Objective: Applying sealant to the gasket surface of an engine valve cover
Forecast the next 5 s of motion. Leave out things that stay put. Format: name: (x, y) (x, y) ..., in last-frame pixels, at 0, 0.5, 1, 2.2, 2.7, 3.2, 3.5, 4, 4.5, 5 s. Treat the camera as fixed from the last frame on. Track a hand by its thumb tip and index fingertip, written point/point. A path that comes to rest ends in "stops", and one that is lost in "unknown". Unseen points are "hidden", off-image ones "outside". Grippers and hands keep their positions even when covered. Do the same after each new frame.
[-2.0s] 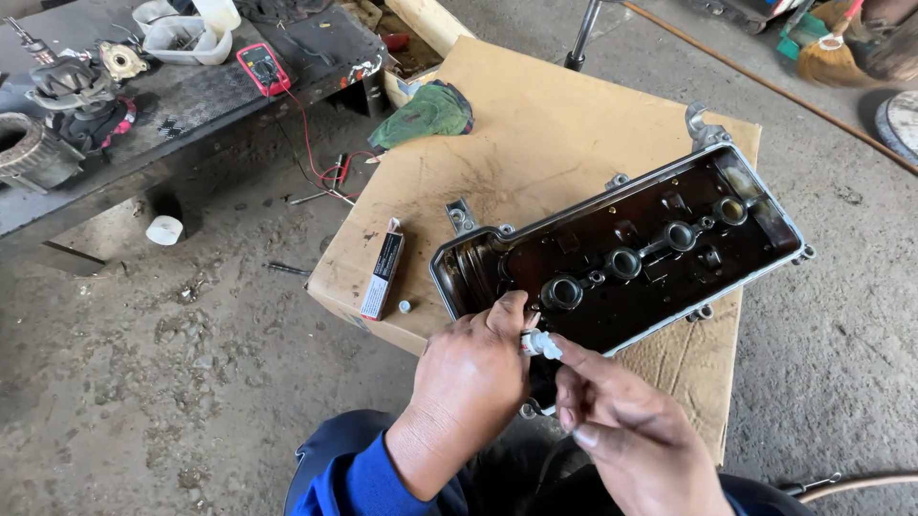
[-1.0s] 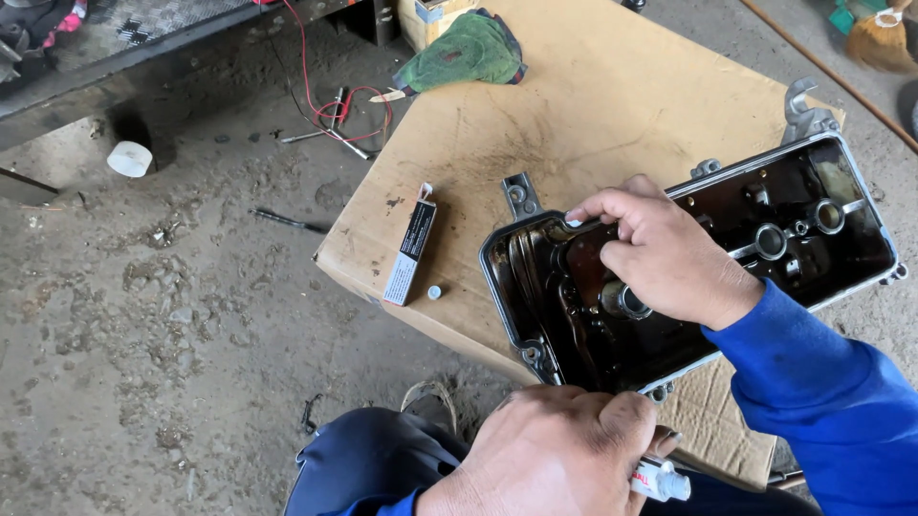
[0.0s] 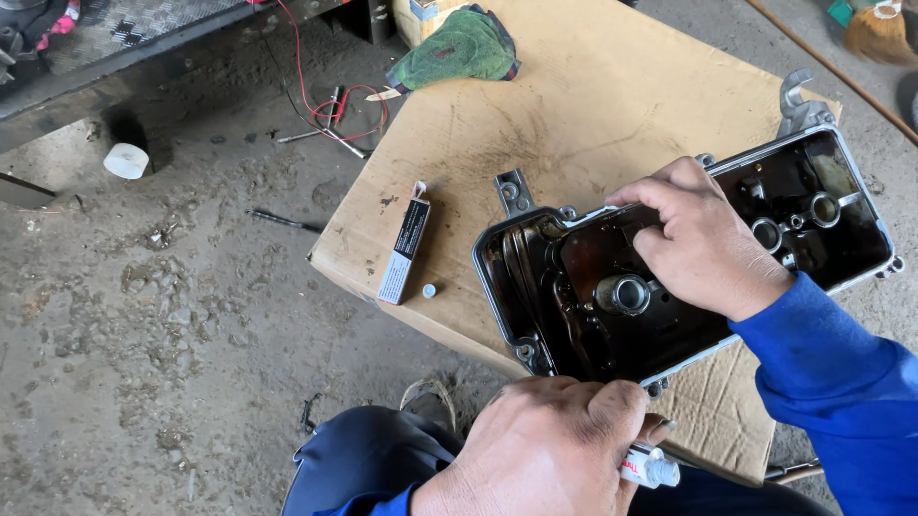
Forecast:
small sealant tube: (643, 466) (643, 465) (643, 463) (642, 461) (645, 464) (644, 464) (643, 463) (643, 461) (643, 455) (626, 413)
left hand: (655, 424)/(618, 421) (660, 425)/(618, 421) (658, 423)/(621, 420) (656, 426)/(622, 420) (657, 429)/(620, 423) (659, 430)/(621, 420) (659, 430)/(622, 420) (657, 424)/(621, 422) (650, 426)/(624, 416) (609, 409)/(618, 378)
right hand: (650, 231)/(608, 200) (625, 239)/(582, 212) (632, 231)/(592, 210) (662, 247)/(609, 199) (633, 269)/(576, 222) (648, 252)/(598, 208) (662, 241)/(617, 196) (670, 246)/(617, 202) (694, 240)/(654, 184) (708, 389)/(705, 304)

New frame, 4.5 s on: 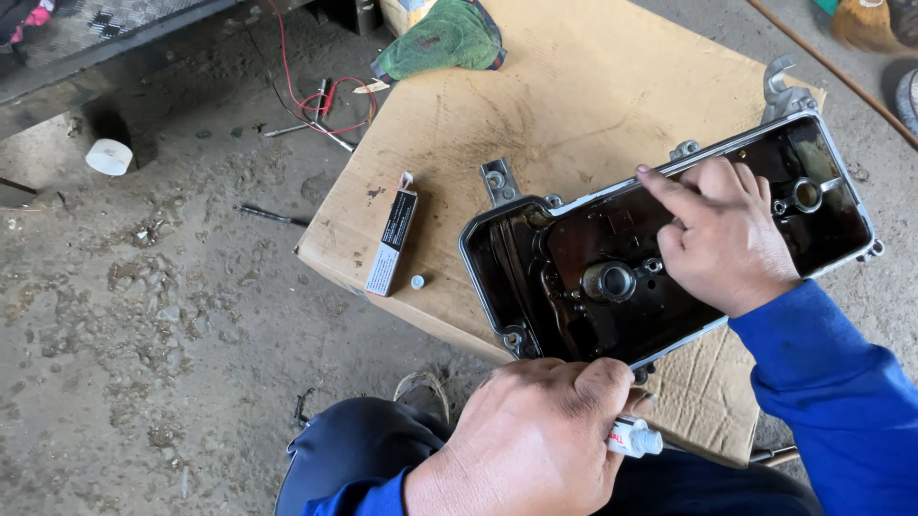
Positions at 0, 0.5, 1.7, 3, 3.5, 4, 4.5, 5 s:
small sealant tube: (628, 437) (612, 398) (583, 366) (594, 371) (596, 373) (598, 374) (596, 372) (594, 365)
left hand: (635, 409)/(610, 400) (596, 394)/(604, 363) (568, 368)/(574, 332) (594, 352)/(586, 333) (596, 351)/(588, 336) (598, 353)/(589, 334) (583, 366)/(583, 338) (572, 363)/(578, 323)
right hand: (680, 227)/(640, 172) (692, 372)/(688, 289) (725, 290)/(688, 242) (668, 199)/(626, 180) (699, 198)/(658, 167) (713, 202)/(675, 162) (745, 229)/(724, 169) (650, 418)/(628, 325)

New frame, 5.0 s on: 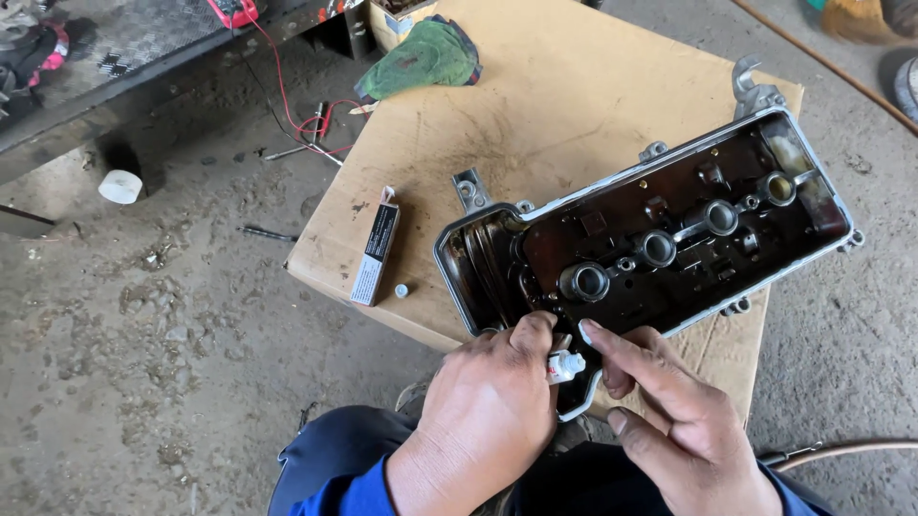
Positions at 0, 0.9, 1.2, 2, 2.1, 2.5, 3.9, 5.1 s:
right hand: (614, 417)/(588, 327) (613, 432)/(584, 349) (613, 432)/(583, 348) (683, 187)/(648, 162) (677, 188)/(644, 162) (671, 188)/(639, 167) (689, 199)/(641, 167) (708, 201)/(675, 150)

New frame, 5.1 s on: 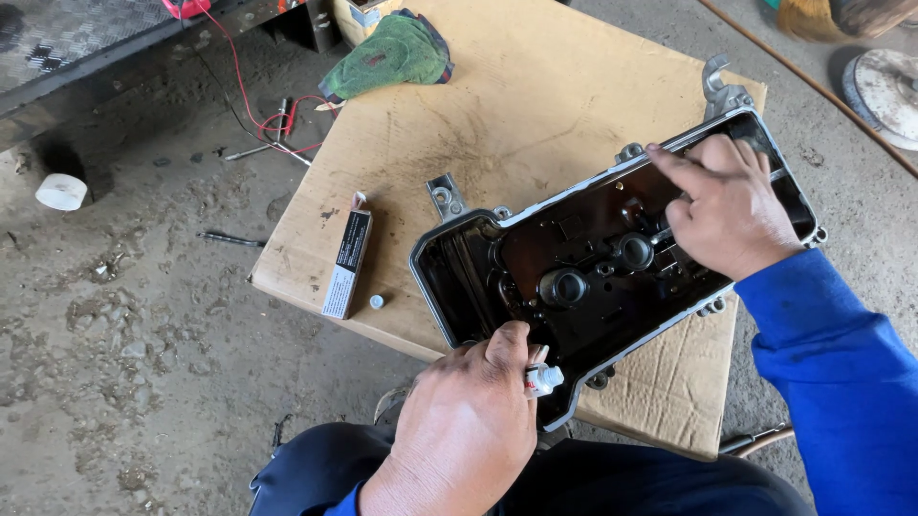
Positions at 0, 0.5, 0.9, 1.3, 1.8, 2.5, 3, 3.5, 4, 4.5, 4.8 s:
left hand: (534, 366)/(523, 341) (548, 380)/(529, 353) (540, 371)/(542, 346) (548, 368)/(543, 338) (529, 373)/(537, 333) (536, 361)/(529, 335) stops
right hand: (683, 200)/(651, 149) (701, 389)/(698, 391) (640, 462)/(632, 358) (621, 474)/(604, 370) (615, 470)/(594, 372) (687, 178)/(661, 150) (676, 180)/(647, 149) (683, 178)/(658, 144) (692, 179)/(670, 135) (697, 179)/(681, 127) (699, 180)/(685, 128)

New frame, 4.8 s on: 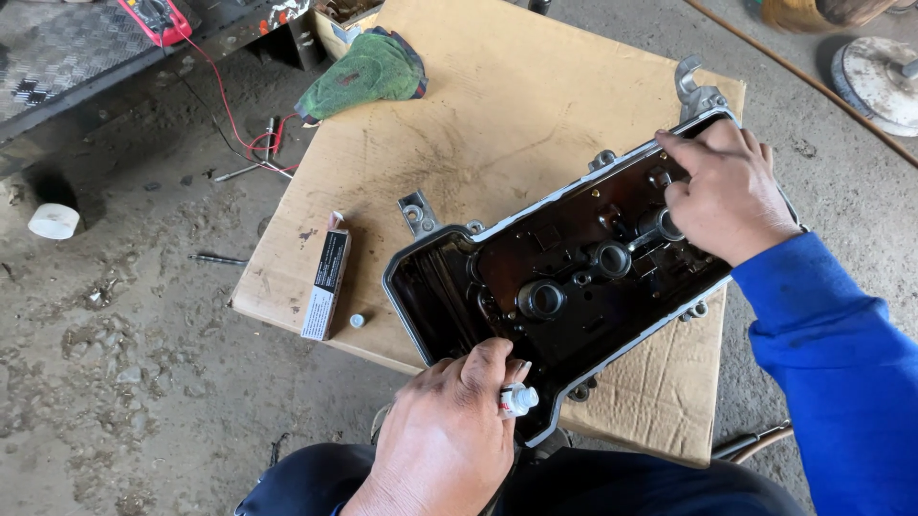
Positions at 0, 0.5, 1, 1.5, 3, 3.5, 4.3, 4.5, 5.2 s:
small sealant tube: (515, 401) (516, 400) (516, 397) (515, 397) (512, 378) (514, 378) (498, 392) (503, 395) (506, 395)
left hand: (521, 380)/(507, 357) (519, 378)/(508, 355) (518, 383)/(510, 355) (516, 379)/(508, 351) (490, 388)/(493, 355) (492, 385)/(494, 352) (503, 382)/(498, 352) (514, 374)/(503, 351) (514, 374)/(504, 349)
right hand: (678, 185)/(661, 133) (681, 179)/(668, 121) (667, 206)/(655, 139) (618, 237)/(593, 175) (586, 430)/(533, 359) (586, 435)/(532, 366) (733, 162)/(702, 126) (710, 166)/(675, 134) (717, 160)/(684, 123)

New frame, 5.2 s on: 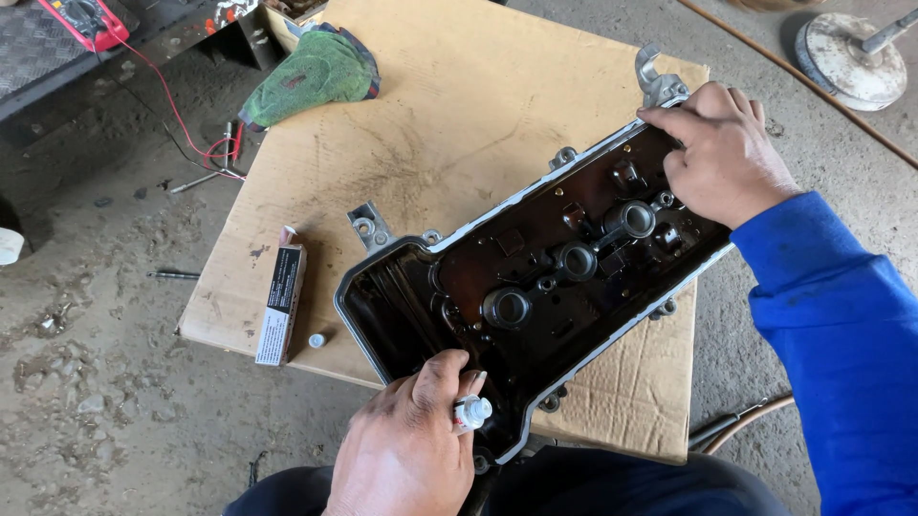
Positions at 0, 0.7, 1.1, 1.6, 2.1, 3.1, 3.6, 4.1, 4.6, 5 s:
left hand: (477, 391)/(465, 365) (478, 391)/(468, 363) (478, 391)/(468, 363) (480, 392)/(467, 365) (461, 415)/(463, 372) (448, 424)/(460, 360) (477, 391)/(465, 365) stops
right hand: (680, 151)/(644, 114) (674, 162)/(630, 125) (698, 150)/(661, 107) (699, 149)/(674, 95) (560, 460)/(521, 371) (579, 460)/(533, 401) (697, 138)/(669, 109) (703, 144)/(674, 100) (701, 147)/(670, 103) (705, 138)/(685, 89)

